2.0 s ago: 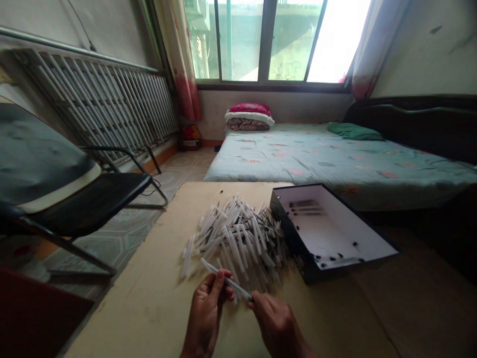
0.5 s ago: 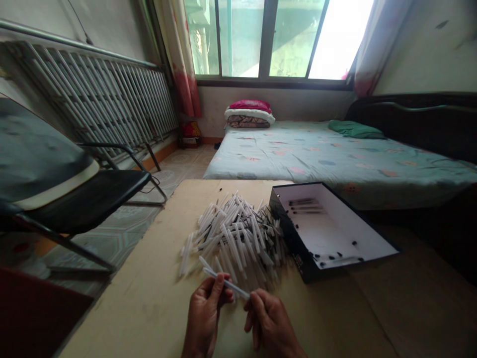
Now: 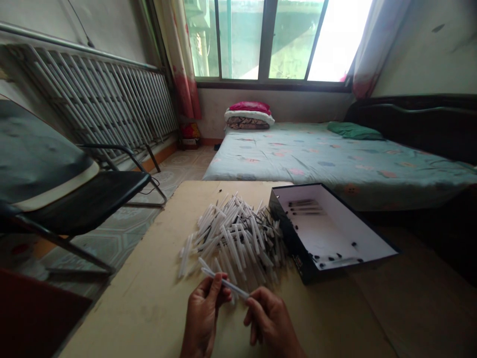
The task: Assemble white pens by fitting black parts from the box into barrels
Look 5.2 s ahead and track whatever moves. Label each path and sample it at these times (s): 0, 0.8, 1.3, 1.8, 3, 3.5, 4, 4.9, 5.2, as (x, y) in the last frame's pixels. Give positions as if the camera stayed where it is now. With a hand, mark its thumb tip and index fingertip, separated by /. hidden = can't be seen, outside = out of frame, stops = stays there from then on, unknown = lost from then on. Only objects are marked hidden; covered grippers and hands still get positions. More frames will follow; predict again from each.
white translucent pen: (226, 283) (200, 254) (234, 227) hidden hidden hidden hidden hidden hidden
white translucent pen: (306, 213) (306, 213) (306, 213) (304, 210) (243, 319) hidden hidden (224, 273) (224, 277)
left hand: (224, 276)/(225, 276) (198, 247)/(198, 248) (242, 233)/(235, 223) (226, 262)/(221, 254) unknown
right hand: (247, 295)/(248, 311) (275, 280)/(279, 293) (280, 238)/(277, 238) (303, 208)/(304, 206) (252, 326)/(251, 323) (258, 343)/(264, 351) (278, 314)/(283, 323) (247, 279)/(243, 300) (245, 289)/(247, 306)

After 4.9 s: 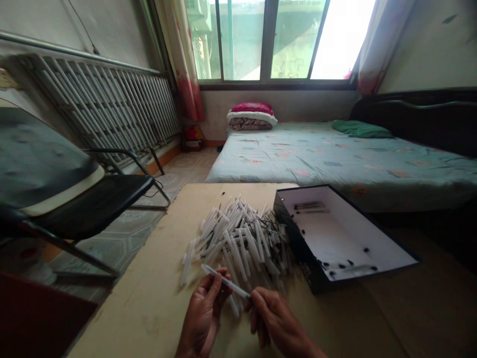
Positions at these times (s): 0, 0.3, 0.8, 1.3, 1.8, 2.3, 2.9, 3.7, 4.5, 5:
white translucent pen: (227, 282) (228, 287) (228, 288) (227, 286) (226, 287) (226, 287) (228, 289) (226, 288) (240, 252) hidden
left hand: (223, 277)/(223, 271) (226, 281)/(226, 278) (226, 284)/(226, 281) (224, 282)/(224, 279) (224, 284)/(224, 281) (225, 284)/(225, 282) (225, 284)/(226, 282) (223, 282)/(224, 283) (238, 244)/(238, 243) (231, 256)/(227, 246)
right hand: (252, 290)/(248, 312) (251, 301)/(253, 319) (253, 297)/(253, 317) (256, 289)/(252, 310) (253, 294)/(250, 311) (251, 299)/(250, 303) (254, 294)/(250, 310) (248, 299)/(248, 310) (287, 243)/(285, 245) (306, 227)/(303, 230)

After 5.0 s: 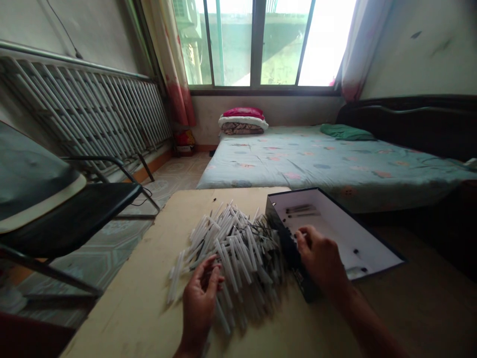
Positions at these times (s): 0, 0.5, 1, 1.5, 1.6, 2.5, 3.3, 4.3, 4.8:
white translucent pen: (302, 214) (300, 214) (302, 205) (244, 331) (244, 339) hidden (215, 301) (214, 308) (215, 308)
left hand: (221, 269)/(217, 258) (212, 289)/(208, 277) (214, 297)/(213, 284) (238, 342)/(250, 321) (235, 343)/(246, 322) unknown
right hand: (296, 234)/(294, 236) (302, 218)/(303, 214) (302, 210)/(301, 210) (252, 330)/(257, 345) (255, 328)/(259, 348) (295, 317)/(298, 331) (245, 303)/(242, 326) (243, 313)/(242, 326) (243, 314)/(244, 330)

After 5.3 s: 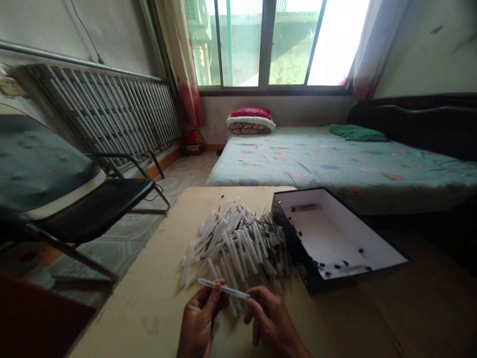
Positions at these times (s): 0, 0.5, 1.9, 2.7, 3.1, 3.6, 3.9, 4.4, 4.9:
white translucent pen: (224, 288) (226, 289) (237, 244) hidden hidden hidden hidden hidden hidden
white translucent pen: hidden hidden hidden (301, 208) (307, 208) (310, 227) (305, 240) (235, 295) (230, 297)
left hand: (222, 286)/(223, 281) (222, 287)/(223, 282) (246, 244)/(242, 236) (216, 277)/(212, 264) (218, 276)/(214, 264) (218, 277)/(216, 264) (229, 280)/(229, 269) (226, 287)/(232, 286) (224, 291)/(227, 288)
right hand: (248, 297)/(246, 304) (251, 294)/(247, 312) (280, 239)/(279, 242) (301, 211)/(302, 207) (303, 215)/(304, 211) (309, 226)/(310, 226) (302, 232)/(292, 231) (255, 301)/(247, 326) (248, 311)/(246, 326)

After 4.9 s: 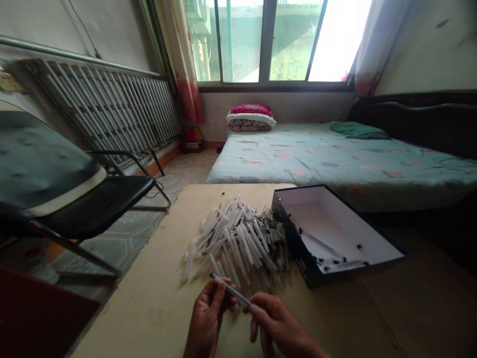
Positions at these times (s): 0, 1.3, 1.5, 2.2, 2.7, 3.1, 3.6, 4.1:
white translucent pen: (232, 290) (243, 273) (228, 292) stops
left hand: (226, 285)/(229, 282) (237, 295)/(236, 284) (232, 289)/(237, 286) (227, 285)/(231, 290) stops
right hand: (250, 303)/(248, 317) (263, 277)/(262, 283) (255, 291)/(252, 300) (248, 301)/(247, 312) (250, 296)/(247, 315) (250, 297)/(247, 315) (247, 303)/(246, 306) (251, 295)/(247, 310)

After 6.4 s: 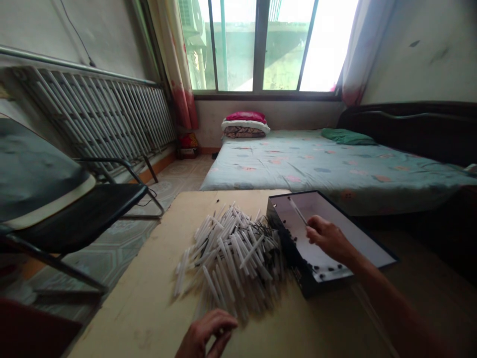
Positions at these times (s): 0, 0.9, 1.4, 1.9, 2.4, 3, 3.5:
white translucent pen: (304, 219) (236, 346) (206, 327) (175, 307) (210, 274) (220, 284) (219, 284)
left hand: (231, 333)/(241, 327) (238, 342)/(243, 334) unknown
right hand: (308, 231)/(306, 235) (252, 350)/outside unknown

